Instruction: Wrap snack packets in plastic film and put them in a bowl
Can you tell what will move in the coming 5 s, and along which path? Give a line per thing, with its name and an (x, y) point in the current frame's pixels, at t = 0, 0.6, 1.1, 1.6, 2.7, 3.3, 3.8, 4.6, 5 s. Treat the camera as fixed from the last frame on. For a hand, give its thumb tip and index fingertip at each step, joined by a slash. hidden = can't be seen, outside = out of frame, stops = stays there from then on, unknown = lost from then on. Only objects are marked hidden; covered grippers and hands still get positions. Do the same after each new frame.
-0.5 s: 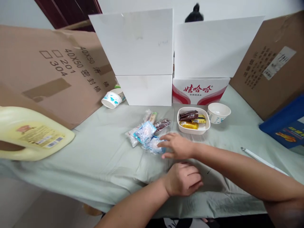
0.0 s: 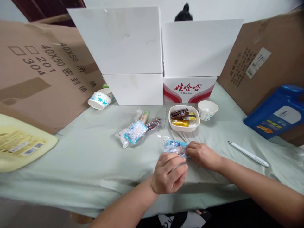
stack of blue snack packets: (176, 148) (181, 149) (181, 145) (187, 148) (189, 148) (189, 148) (189, 148) (191, 137) (191, 146)
clear plastic film sheet: (174, 146) (179, 148) (181, 146) (187, 149) (178, 147) (193, 161) (194, 165) (190, 164) (190, 164)
left hand: (183, 172)/(189, 168) (167, 146)/(167, 135) (184, 155)/(191, 152) (189, 163)/(193, 158) (158, 141)/(159, 140) (180, 179)/(175, 176) (174, 158)/(178, 140) (174, 162)/(175, 145) (174, 162)/(175, 145)
right hand: (190, 152)/(187, 158) (193, 158)/(186, 150) (186, 159)/(182, 153) (236, 144)/(231, 144) (190, 165)/(190, 135) (225, 144)/(219, 147) (209, 142)/(211, 131) (199, 143)/(192, 136) (198, 146)/(191, 142)

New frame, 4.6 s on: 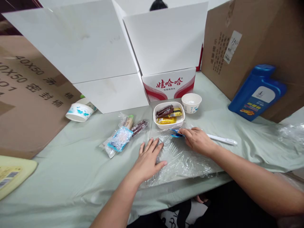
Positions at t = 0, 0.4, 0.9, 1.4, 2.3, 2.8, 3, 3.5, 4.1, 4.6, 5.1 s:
stack of blue snack packets: (177, 134) (177, 143) (167, 116) stops
clear plastic film sheet: (181, 160) (181, 160) (180, 153) (173, 151) (180, 149) (174, 150) (176, 158) (177, 147) (175, 148) (173, 147) (173, 145)
left hand: (164, 161)/(164, 144) (164, 162)/(164, 144) (165, 161)/(164, 144) (158, 160)/(157, 145) (166, 189)/(171, 175) (154, 156)/(152, 161) (156, 155)/(153, 159) (156, 150)/(153, 140) (151, 147)/(150, 141) (149, 145)/(150, 140) (172, 163)/(176, 150)
right hand: (186, 137)/(179, 132) (184, 141)/(176, 138) (174, 114)/(169, 108) (193, 149)/(189, 150) (192, 139)/(191, 122) (203, 160)/(197, 166) (201, 156)/(195, 159) (198, 136)/(194, 138) (195, 134)/(195, 136) (191, 135)/(193, 135) (185, 141)/(184, 134)

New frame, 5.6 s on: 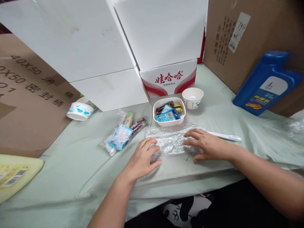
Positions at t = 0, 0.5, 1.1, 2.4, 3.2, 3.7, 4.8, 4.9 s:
clear plastic film sheet: (172, 141) (172, 141) (172, 144) (195, 162) (184, 149) (183, 150) (181, 151) (177, 151)
left hand: (158, 160)/(159, 149) (146, 150)/(148, 150) (146, 146)/(147, 142) (188, 185)/(195, 171) (183, 182)/(192, 167) (178, 162)/(183, 162) (176, 160)/(180, 156) (176, 160)/(181, 155)
right hand: (193, 161)/(184, 144) (205, 148)/(204, 151) (194, 134)/(196, 134) (220, 186)/(203, 182) (184, 148)/(177, 145) (184, 149)/(179, 143) (183, 147)/(181, 147) (181, 153)/(176, 150)

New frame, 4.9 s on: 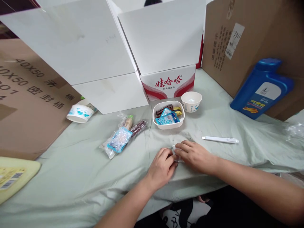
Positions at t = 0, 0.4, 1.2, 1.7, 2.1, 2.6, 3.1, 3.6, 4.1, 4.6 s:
stack of blue snack packets: (120, 140) (120, 140) (120, 140) (130, 139) (179, 160) (179, 160) (174, 155) (174, 146) stops
clear plastic film sheet: (120, 139) (120, 139) (120, 139) (131, 139) (179, 158) (179, 158) (171, 153) (165, 146) (175, 146) (173, 158)
white utility knife: (220, 139) (220, 139) (220, 139) (213, 137) (207, 137) (195, 144) (219, 141) stops
left hand: (175, 162)/(180, 158) (175, 165)/(179, 162) (163, 155)/(167, 153) (127, 140)/(126, 133) (173, 152)/(172, 148) (173, 159)/(173, 152) (164, 150)/(164, 151) (143, 144)/(139, 142) (156, 147)/(158, 147) (165, 175)/(166, 175)
right hand: (180, 156)/(175, 153) (180, 161)/(174, 153) (188, 104)/(188, 105) (216, 132)/(213, 135) (209, 137)/(206, 136) (196, 144)/(193, 145) (178, 159)/(179, 155) (189, 141)/(189, 142) (200, 138)/(189, 133) (191, 168)/(196, 173)

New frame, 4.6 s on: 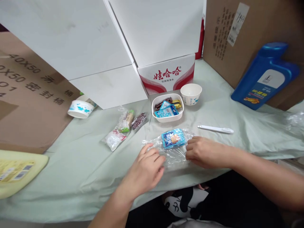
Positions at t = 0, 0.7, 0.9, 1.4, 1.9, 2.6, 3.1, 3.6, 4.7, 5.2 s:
stack of blue snack packets: (174, 139) (172, 138) (172, 138) (175, 131) (171, 103) (166, 109) stops
clear plastic film sheet: (173, 149) (172, 157) (174, 159) (175, 155) (177, 155) (174, 154) (172, 150) (170, 144) (171, 140) (169, 139)
left hand: (164, 165)/(165, 164) (162, 150)/(165, 143) (172, 154)/(171, 137) (172, 161)/(162, 131) (173, 164)/(170, 140) (168, 161)/(163, 136) (154, 147)/(153, 144) (147, 161)/(144, 163) (147, 147)/(143, 147) (146, 141)/(142, 141)
right hand: (190, 158)/(195, 163) (182, 141)/(180, 131) (178, 148)/(169, 140) (184, 127)/(181, 127) (175, 105)/(177, 99) (187, 152)/(179, 133) (195, 151)/(186, 130) (205, 146)/(201, 148) (203, 128)/(197, 128) (190, 137)/(187, 127)

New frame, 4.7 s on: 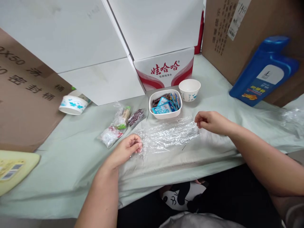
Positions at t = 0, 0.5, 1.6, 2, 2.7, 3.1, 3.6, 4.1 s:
left hand: (144, 143)/(140, 143) (144, 138)/(140, 138) (137, 133)/(137, 130) (159, 148)/(158, 132) (143, 152)/(146, 153) (142, 140)/(142, 140) (145, 135)/(144, 136) (167, 147)/(168, 138)
right hand: (201, 124)/(196, 124) (188, 133)/(186, 123) (189, 122)/(188, 118) (191, 119)/(191, 114) (195, 137)/(195, 142) (197, 132)/(199, 136) (193, 125)/(193, 125) (198, 135)/(189, 131)

